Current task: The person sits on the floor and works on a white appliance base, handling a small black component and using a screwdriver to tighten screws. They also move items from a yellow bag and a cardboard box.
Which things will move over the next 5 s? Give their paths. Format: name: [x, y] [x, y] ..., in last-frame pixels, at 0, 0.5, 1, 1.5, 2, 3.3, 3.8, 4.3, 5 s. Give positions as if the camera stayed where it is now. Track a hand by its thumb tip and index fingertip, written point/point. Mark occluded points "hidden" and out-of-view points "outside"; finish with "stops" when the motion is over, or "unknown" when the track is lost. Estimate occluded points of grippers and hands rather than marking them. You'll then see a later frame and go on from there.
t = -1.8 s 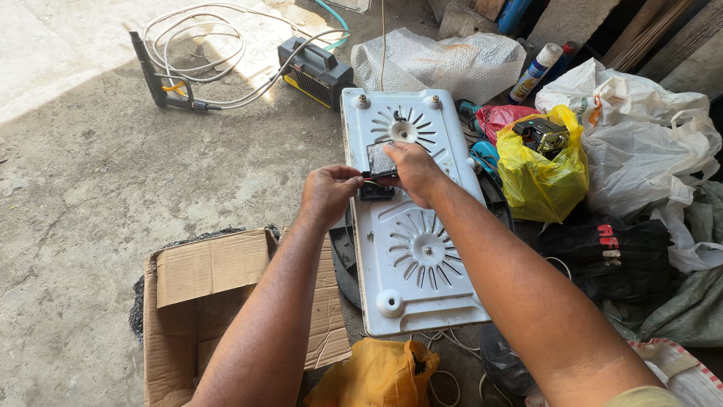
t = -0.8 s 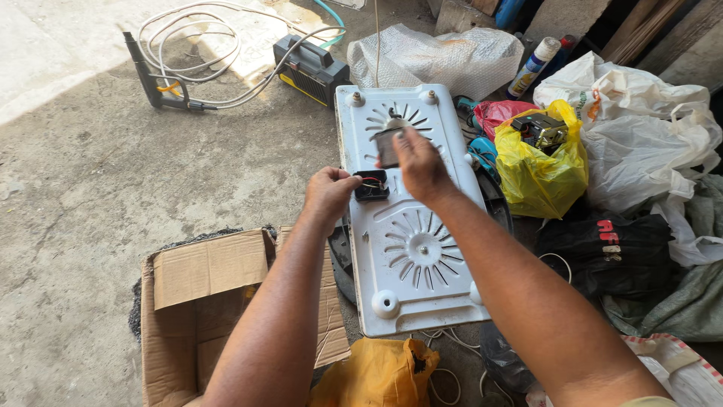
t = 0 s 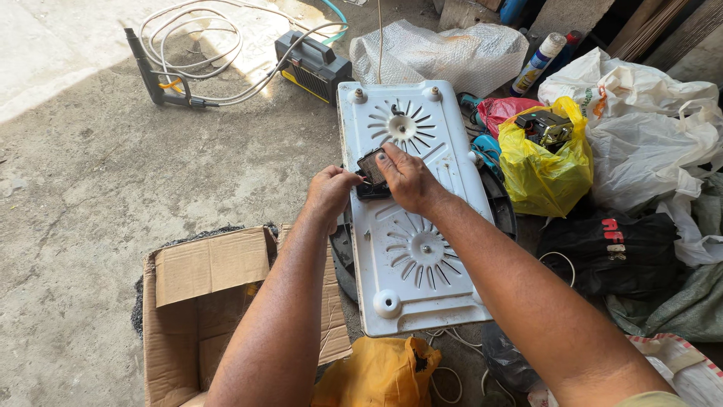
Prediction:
small black square cover: [373, 166] [368, 171] [382, 169] [384, 180] [390, 181] [373, 185] [367, 180] [374, 181] [375, 180]
left hand: [358, 178]/[354, 179] [360, 182]/[353, 180] [360, 178]/[352, 174] [362, 178]/[359, 178] [357, 178]/[354, 179] [364, 184]/[339, 154] [367, 174]/[353, 153] [351, 202]/[338, 189] [355, 229]/[351, 219]
right hand: [380, 155]/[381, 161] [373, 157]/[374, 152] [385, 173]/[390, 170] [384, 185]/[380, 155] [394, 200]/[398, 170] [389, 189]/[379, 170] [386, 188]/[374, 168] [395, 195]/[387, 164] [502, 285]/[493, 259]

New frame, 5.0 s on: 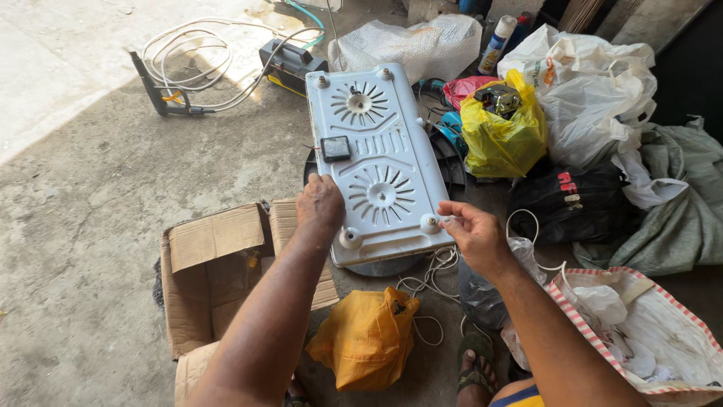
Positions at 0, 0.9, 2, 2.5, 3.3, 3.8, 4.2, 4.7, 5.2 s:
yellow and grey screwdriver: hidden hidden hidden hidden hidden [357, 364] [366, 357] [434, 220] [439, 190]
left hand: [327, 194]/[324, 187] [319, 284]/[327, 287] [389, 354]/[387, 348] [325, 385]/[321, 379] [320, 400]/[317, 391] [329, 388]/[328, 382] [331, 402]/[338, 387] [338, 241]/[342, 243] [340, 187]/[349, 201]
right hand: [441, 218]/[435, 201] [390, 351]/[383, 332] [395, 366]/[397, 364] [381, 357]/[371, 339] [345, 381]/[338, 374] [368, 370]/[353, 358] [374, 362]/[373, 345] [417, 235]/[413, 224] [442, 194]/[442, 178]

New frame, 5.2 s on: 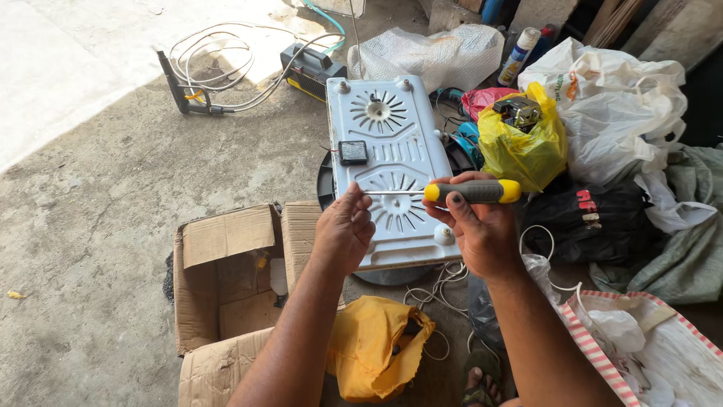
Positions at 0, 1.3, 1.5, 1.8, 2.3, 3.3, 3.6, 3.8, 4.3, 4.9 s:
yellow and grey screwdriver: [452, 192] [394, 140] [384, 136] [364, 129] [341, 121] [344, 122] [333, 117] [328, 116] [344, 111] [344, 121]
left hand: [354, 185]/[362, 199] [350, 159]/[359, 151] [346, 160]/[355, 152] [345, 161]/[354, 153] [338, 165]/[334, 166] [337, 169]/[338, 162] [333, 173]/[334, 165] [318, 177]/[322, 171] [323, 233]/[333, 216] [299, 201]/[308, 196]
right hand: [455, 196]/[456, 180] [389, 149]/[404, 113] [377, 144]/[386, 107] [357, 134]/[353, 95] [329, 123]/[318, 84] [319, 112]/[325, 82] [323, 111]/[327, 83] [323, 114]/[313, 78] [331, 104]/[341, 70] [329, 113]/[339, 89]

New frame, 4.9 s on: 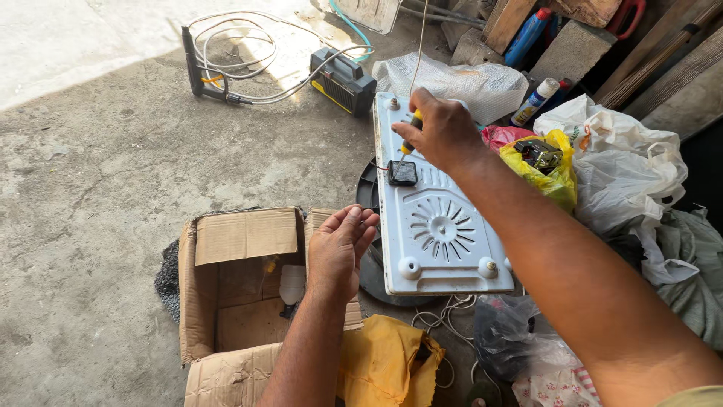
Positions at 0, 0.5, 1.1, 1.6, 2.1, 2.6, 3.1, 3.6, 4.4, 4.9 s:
yellow and grey screwdriver: [410, 140] [410, 140] [407, 140] [403, 141] [402, 138] [408, 134] [418, 140] [415, 139] [443, 173] [449, 191]
left hand: [354, 214]/[359, 209] [359, 215]/[367, 214] [367, 218]/[372, 212] [371, 215]/[377, 212] [378, 218]/[383, 213] [373, 209]/[380, 207] [380, 209]/[379, 204] [376, 208]/[376, 205] [363, 198]/[368, 202] [366, 197]/[374, 205]
right hand: [397, 130]/[411, 108] [403, 137]/[405, 100] [400, 133]/[417, 101] [396, 136]/[392, 102] [391, 129]/[410, 106] [399, 134]/[405, 93] [414, 134]/[427, 106] [406, 129]/[423, 102] [454, 171]/[469, 141] [463, 191]/[478, 168]

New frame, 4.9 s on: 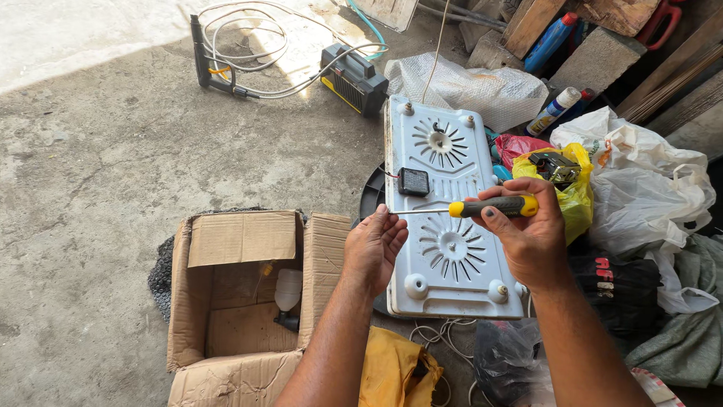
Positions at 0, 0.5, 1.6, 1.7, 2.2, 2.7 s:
yellow and grey screwdriver: [472, 208] [491, 173] [426, 137] [429, 140] [465, 137] [450, 123]
left hand: [381, 208]/[389, 215] [414, 174]/[426, 171] [432, 196]/[435, 190] [408, 195]/[412, 191] [411, 177]/[408, 165] [415, 171]/[412, 166]
right hand: [489, 211]/[508, 187] [496, 178]/[517, 155] [425, 136]/[436, 108] [430, 138]/[442, 108] [466, 132]/[483, 106] [451, 119]/[459, 81]

